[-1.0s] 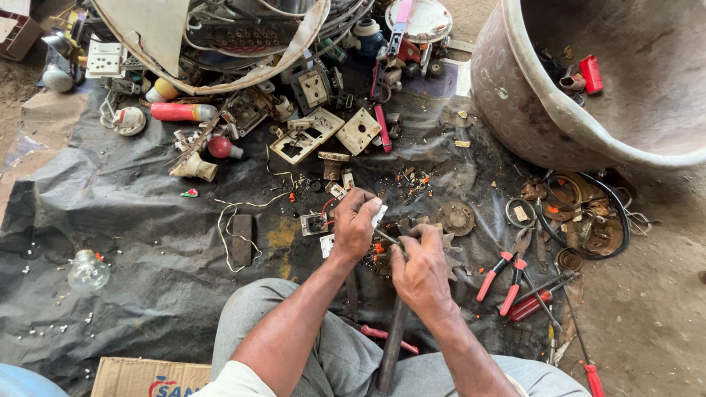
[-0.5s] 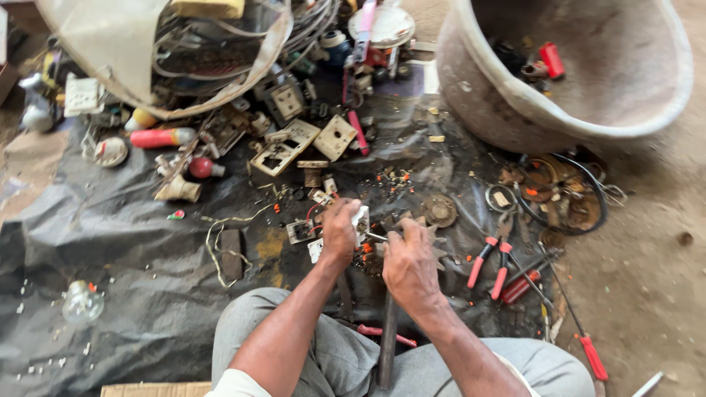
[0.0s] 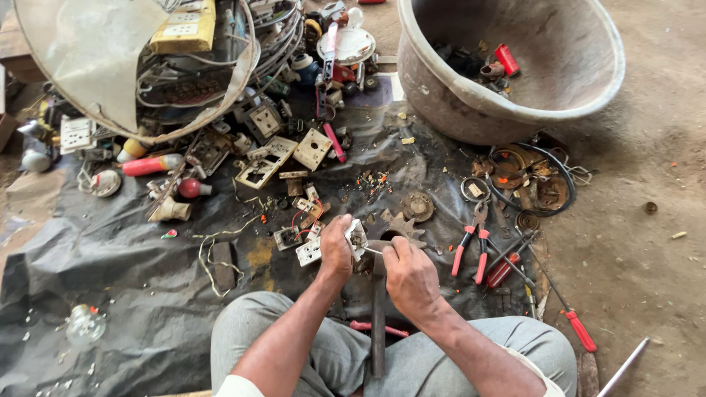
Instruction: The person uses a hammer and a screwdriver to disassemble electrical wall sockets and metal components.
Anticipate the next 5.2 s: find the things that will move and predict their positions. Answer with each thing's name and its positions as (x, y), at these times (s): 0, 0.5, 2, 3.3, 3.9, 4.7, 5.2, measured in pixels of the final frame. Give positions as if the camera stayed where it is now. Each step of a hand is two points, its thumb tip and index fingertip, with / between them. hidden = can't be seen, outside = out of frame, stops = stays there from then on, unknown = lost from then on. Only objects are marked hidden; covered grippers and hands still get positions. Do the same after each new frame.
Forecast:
white plastic wall socket: (355, 238) (344, 239) (353, 237) (358, 219) (345, 212) (358, 222) (412, 197)
dark-handled screwdriver: (375, 251) (367, 250) (371, 244) (405, 228) (435, 202) (434, 194) (433, 188)
small metal socket components: hidden hidden hidden (347, 242) (334, 236) (348, 247) (306, 237)
left hand: (345, 216)/(353, 225) (332, 220)/(342, 228) (334, 211)/(357, 225) (345, 210)/(356, 211) (329, 204)/(340, 205) (341, 207)/(357, 213) (266, 205)/(285, 208)
right hand: (388, 260)/(386, 249) (372, 254)/(376, 244) (363, 247)/(361, 242) (398, 222)/(397, 227) (424, 205)/(424, 199) (444, 200)/(439, 193) (418, 197)/(428, 191)

